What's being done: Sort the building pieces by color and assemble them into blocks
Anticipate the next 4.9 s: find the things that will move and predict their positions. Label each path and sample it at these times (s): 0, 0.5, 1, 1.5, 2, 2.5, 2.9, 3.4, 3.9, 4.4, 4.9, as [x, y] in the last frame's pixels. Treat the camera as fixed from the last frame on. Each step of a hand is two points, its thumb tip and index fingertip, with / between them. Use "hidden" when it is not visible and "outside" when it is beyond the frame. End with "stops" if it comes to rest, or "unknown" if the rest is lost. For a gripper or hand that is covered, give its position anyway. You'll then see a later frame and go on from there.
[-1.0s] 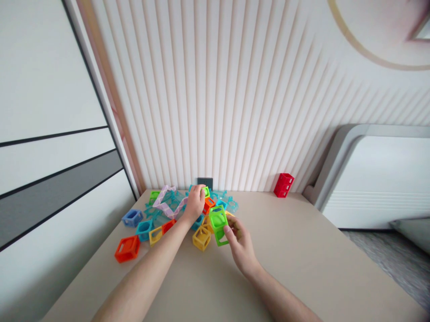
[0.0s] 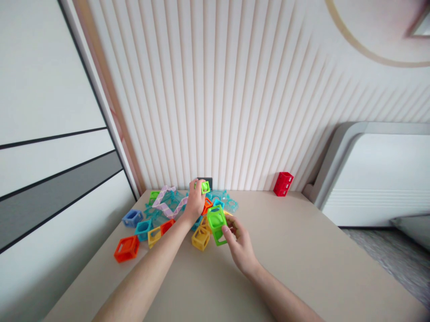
green multi-cube block: [218, 224] [223, 222] [231, 217] [224, 228] [216, 221] stops
green cube piece: [205, 187] [201, 187] [205, 224] [207, 241] [207, 237] [211, 239] stops
left hand: [203, 191]/[206, 182] [204, 190]/[200, 180] [204, 225]/[205, 213] [210, 236]/[206, 215] [205, 227]/[207, 217] [207, 231]/[208, 221] [208, 232]/[207, 219] [206, 227]/[209, 219] stops
right hand: [223, 226]/[220, 218] [229, 222]/[224, 215] [237, 213]/[229, 212] [226, 225]/[222, 216] [227, 223]/[226, 207] [220, 228]/[222, 213] [220, 227]/[219, 217] [216, 232]/[212, 224] [217, 231]/[211, 227] [216, 233]/[211, 231] [214, 234]/[209, 229]

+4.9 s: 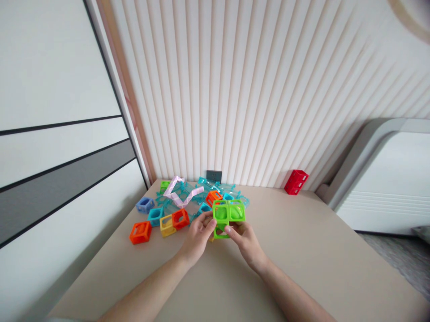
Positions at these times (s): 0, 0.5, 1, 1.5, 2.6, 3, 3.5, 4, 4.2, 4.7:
green multi-cube block: [228, 215] [237, 212] [230, 216] [230, 216] [232, 213] [239, 208] [229, 211] [226, 210] [222, 208] [220, 208]
green cube piece: [221, 231] [229, 229] [226, 233] [225, 234] [227, 230] [233, 223] hidden hidden hidden hidden
green cube piece: [165, 185] [165, 185] [165, 185] [165, 185] [175, 168] [218, 217] [223, 235] [217, 231] [219, 227] [219, 230]
left hand: [217, 219]/[219, 213] [197, 203]/[197, 190] [163, 182]/[157, 188] [167, 184]/[162, 189] [169, 167]/[173, 168] [219, 211]/[224, 202] [225, 230]/[229, 223] [219, 227]/[220, 220] [217, 224]/[219, 220] [219, 224]/[220, 217]
right hand: [225, 227]/[220, 221] [234, 221]/[227, 216] [230, 225]/[224, 222] [229, 226]/[223, 222] [231, 221]/[225, 220] [237, 216]/[230, 214] [230, 221]/[222, 218] [233, 219]/[227, 220] [239, 220]/[232, 220] [229, 233]/[230, 234]

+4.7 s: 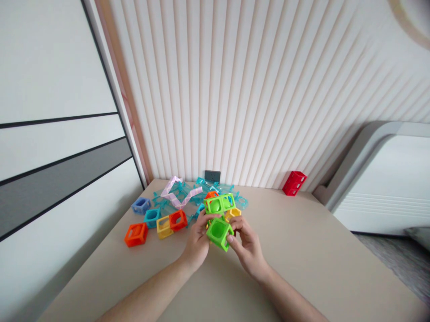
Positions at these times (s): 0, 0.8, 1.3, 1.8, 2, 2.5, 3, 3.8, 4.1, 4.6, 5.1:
green multi-cube block: [220, 209] [225, 215] [219, 215] [217, 217] [221, 220] [221, 221] [219, 222] [225, 220] [222, 220] [220, 220] [215, 216]
left hand: [218, 226]/[219, 218] [212, 222]/[205, 201] [211, 216]/[205, 199] [219, 223]/[206, 200] [222, 225]/[209, 202] [221, 227]/[211, 204] [221, 226]/[214, 209] [210, 219]/[217, 208] [211, 218]/[217, 210] [219, 225]/[213, 206] [216, 220]/[206, 200]
right hand: [228, 235]/[230, 236] [240, 217]/[240, 228] [230, 226]/[233, 226] [228, 231]/[233, 217] [236, 225]/[233, 209] [233, 224]/[228, 215] [232, 227]/[226, 218] [239, 218]/[231, 224] [236, 221]/[227, 222] [234, 223]/[227, 217] [229, 237]/[237, 205]

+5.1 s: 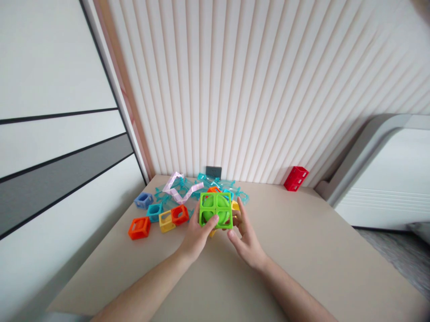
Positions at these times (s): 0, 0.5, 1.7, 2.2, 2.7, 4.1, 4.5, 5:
green multi-cube block: [216, 210] [221, 210] [224, 214] [224, 215] [223, 215] [221, 217] stops
left hand: [217, 215]/[207, 195] [226, 232]/[209, 195] [224, 232]/[212, 201] [224, 233]/[212, 202] [225, 235]/[211, 204] [220, 223]/[212, 204] [220, 220]/[207, 199] [222, 219]/[213, 202]
right hand: [229, 230]/[237, 199] [228, 230]/[233, 203] [228, 230]/[234, 209] [228, 231]/[235, 210] [227, 232]/[234, 210] [235, 218]/[228, 210] [234, 220]/[236, 206] [234, 220]/[234, 204]

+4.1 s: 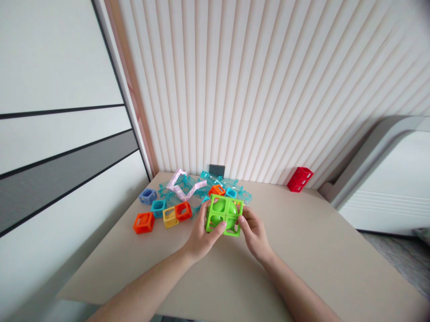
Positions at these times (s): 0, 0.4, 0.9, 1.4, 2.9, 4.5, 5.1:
green multi-cube block: [224, 215] [224, 215] [224, 216] [222, 216] [229, 213] hidden [289, 195]
left hand: [223, 221]/[216, 201] [224, 218]/[210, 197] [226, 217]/[217, 199] [224, 217]/[214, 199] [215, 212]/[215, 195] [228, 238]/[238, 240] [228, 238]/[237, 241]
right hand: [239, 217]/[232, 208] [238, 218]/[239, 205] [238, 219]/[237, 202] [236, 220]/[236, 203] [244, 214]/[239, 200] unknown

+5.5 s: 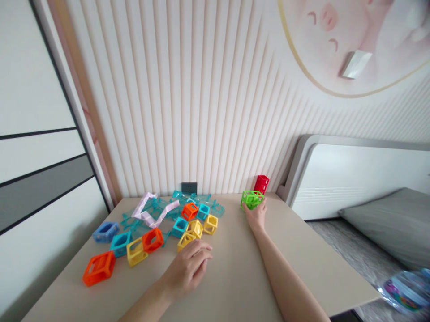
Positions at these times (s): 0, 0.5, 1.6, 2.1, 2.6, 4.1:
green multi-cube block: [252, 199] [243, 190] [245, 190] [245, 190] [244, 188] [251, 190]
left hand: [203, 259]/[212, 260] [202, 261]/[213, 262] [204, 263]/[213, 266] [205, 264]/[216, 269] [203, 262]/[213, 265] [194, 243]/[198, 226]
right hand: [243, 203]/[265, 198] [236, 194]/[254, 188] [258, 193]/[265, 195] [261, 194]/[269, 190] [241, 193]/[254, 185] [215, 229]/[212, 216]

